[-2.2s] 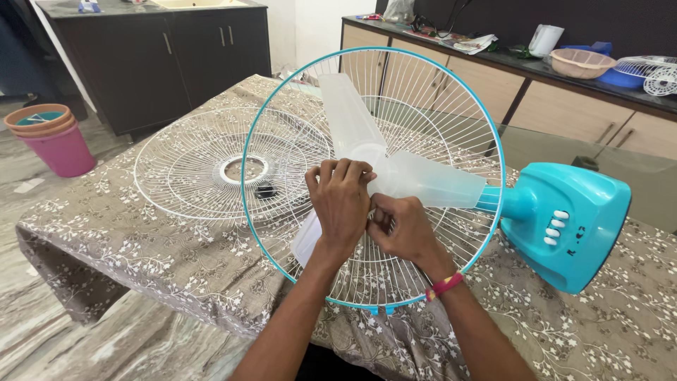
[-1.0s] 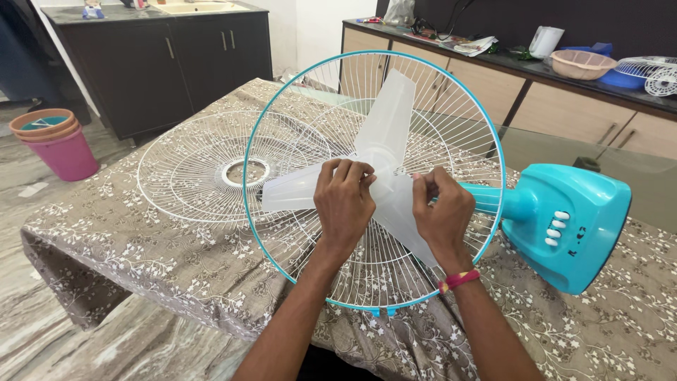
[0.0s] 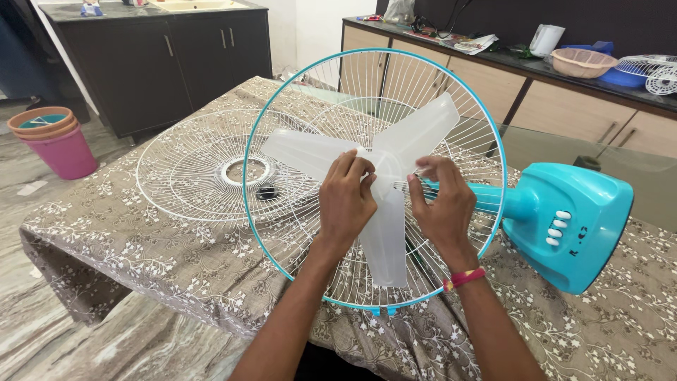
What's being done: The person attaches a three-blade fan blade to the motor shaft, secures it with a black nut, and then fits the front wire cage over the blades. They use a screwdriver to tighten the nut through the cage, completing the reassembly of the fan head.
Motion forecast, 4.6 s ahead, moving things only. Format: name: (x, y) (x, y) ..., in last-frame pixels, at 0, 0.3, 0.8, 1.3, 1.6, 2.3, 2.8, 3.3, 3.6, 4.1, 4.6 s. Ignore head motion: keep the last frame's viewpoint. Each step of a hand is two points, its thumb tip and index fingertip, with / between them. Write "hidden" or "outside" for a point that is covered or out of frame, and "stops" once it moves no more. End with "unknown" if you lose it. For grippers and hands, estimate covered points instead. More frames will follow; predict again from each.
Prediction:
left hand: (370, 177)/(368, 169) (370, 178)/(372, 171) (373, 177)/(369, 172) (367, 176)/(367, 170) (368, 177)/(367, 171) (376, 180)/(375, 175) (373, 178)/(372, 173) (359, 187)/(371, 174) (357, 189)/(355, 171) (354, 195)/(333, 201) (379, 207)/(338, 195)
right hand: (411, 179)/(421, 164) (398, 181)/(412, 139) (412, 175)/(423, 160) (400, 178)/(413, 200) (389, 190)/(404, 217) (394, 203)/(413, 218) (388, 199)/(394, 195) (426, 174)/(408, 206) (426, 168)/(414, 199) (417, 169)/(412, 190) (424, 172)/(431, 161)

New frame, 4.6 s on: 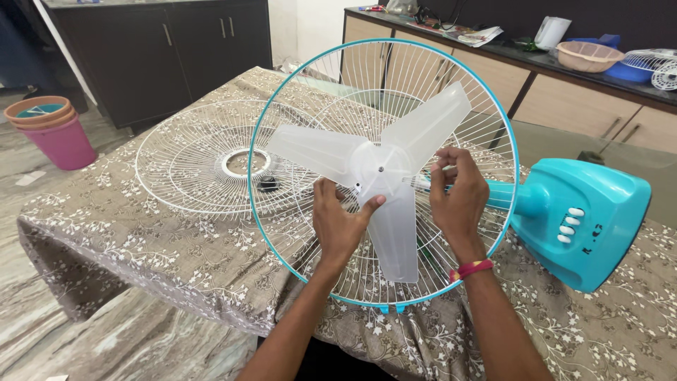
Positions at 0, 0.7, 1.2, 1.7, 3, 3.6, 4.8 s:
black round nut: (268, 183) (268, 183) (268, 183) (268, 183) (264, 135) (385, 170) (385, 168)
left hand: (386, 202)/(344, 189) (387, 205)/(342, 180) (366, 199)/(344, 185) (237, 180)/(237, 168) (280, 139)/(261, 126) (390, 183)/(387, 154) (373, 179)/(381, 147)
right hand: (433, 166)/(440, 155) (405, 183)/(414, 165) (389, 202)/(391, 198) (386, 203)/(392, 199) (386, 201)/(393, 197) (413, 181)/(408, 188) (391, 194)/(400, 163)

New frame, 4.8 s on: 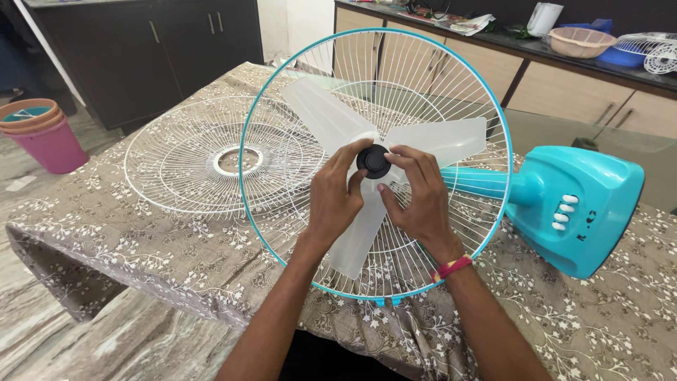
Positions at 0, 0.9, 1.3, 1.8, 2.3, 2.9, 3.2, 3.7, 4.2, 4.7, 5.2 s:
left hand: (362, 172)/(368, 139) (361, 171)/(369, 145) (354, 167)/(364, 146) (368, 169)/(362, 151) (371, 170)/(366, 152) (372, 170)/(360, 158) (376, 168)/(371, 147) (380, 170)/(366, 151) (380, 167)/(372, 146) (371, 158)/(356, 166) (375, 163)/(371, 145)

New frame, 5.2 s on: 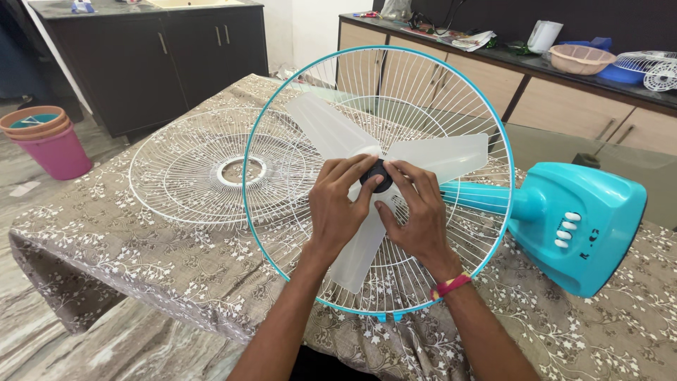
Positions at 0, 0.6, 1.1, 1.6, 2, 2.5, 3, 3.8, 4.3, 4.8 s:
left hand: (380, 177)/(376, 160) (379, 174)/(366, 177) (381, 175)/(368, 169) (382, 179)/(369, 168) (374, 175)/(375, 157) (383, 181)/(366, 171) (373, 192)/(365, 173) (364, 208)/(357, 172) (363, 210)/(357, 172) (364, 212)/(363, 175)

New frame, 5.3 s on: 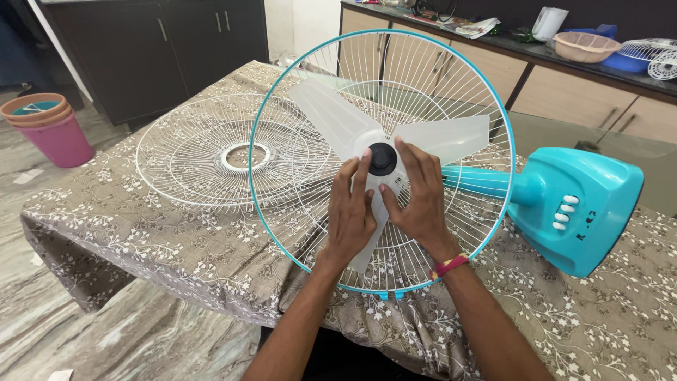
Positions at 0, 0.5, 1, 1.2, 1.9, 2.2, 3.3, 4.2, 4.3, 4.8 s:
right hand: (383, 186)/(400, 142) (382, 184)/(400, 146) (382, 186)/(394, 157) (382, 187)/(392, 152) (382, 185)/(396, 151) (381, 189)/(390, 144) (382, 186)/(390, 169) (382, 186)/(391, 148) stops

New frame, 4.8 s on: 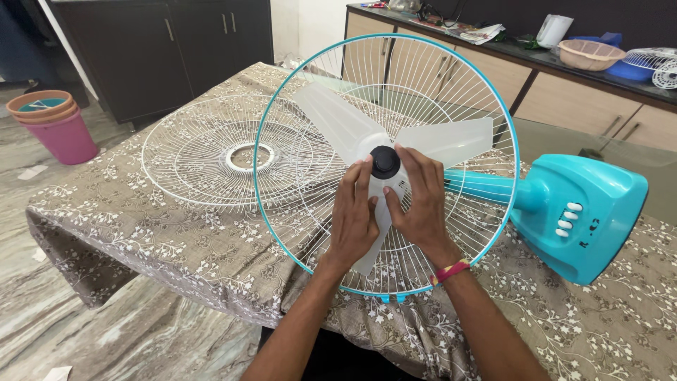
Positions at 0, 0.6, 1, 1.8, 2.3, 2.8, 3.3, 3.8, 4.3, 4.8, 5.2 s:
left hand: (372, 198)/(369, 159) (371, 202)/(381, 163) (371, 201)/(380, 163) (390, 215)/(369, 159) (386, 217)/(346, 160) (334, 186)/(313, 173) (403, 228)/(376, 196) (372, 210)/(368, 198) (338, 189)/(343, 179) (370, 202)/(327, 157) (401, 241)/(340, 174)
right hand: (387, 189)/(400, 148) (387, 186)/(402, 156) (387, 188)/(396, 151) (376, 179)/(395, 153) (371, 173)/(382, 148) (375, 173)/(384, 150) (367, 167)/(394, 162) (373, 168)/(389, 151) (375, 172)/(383, 149) (376, 174)/(384, 150) (374, 172)/(392, 154)

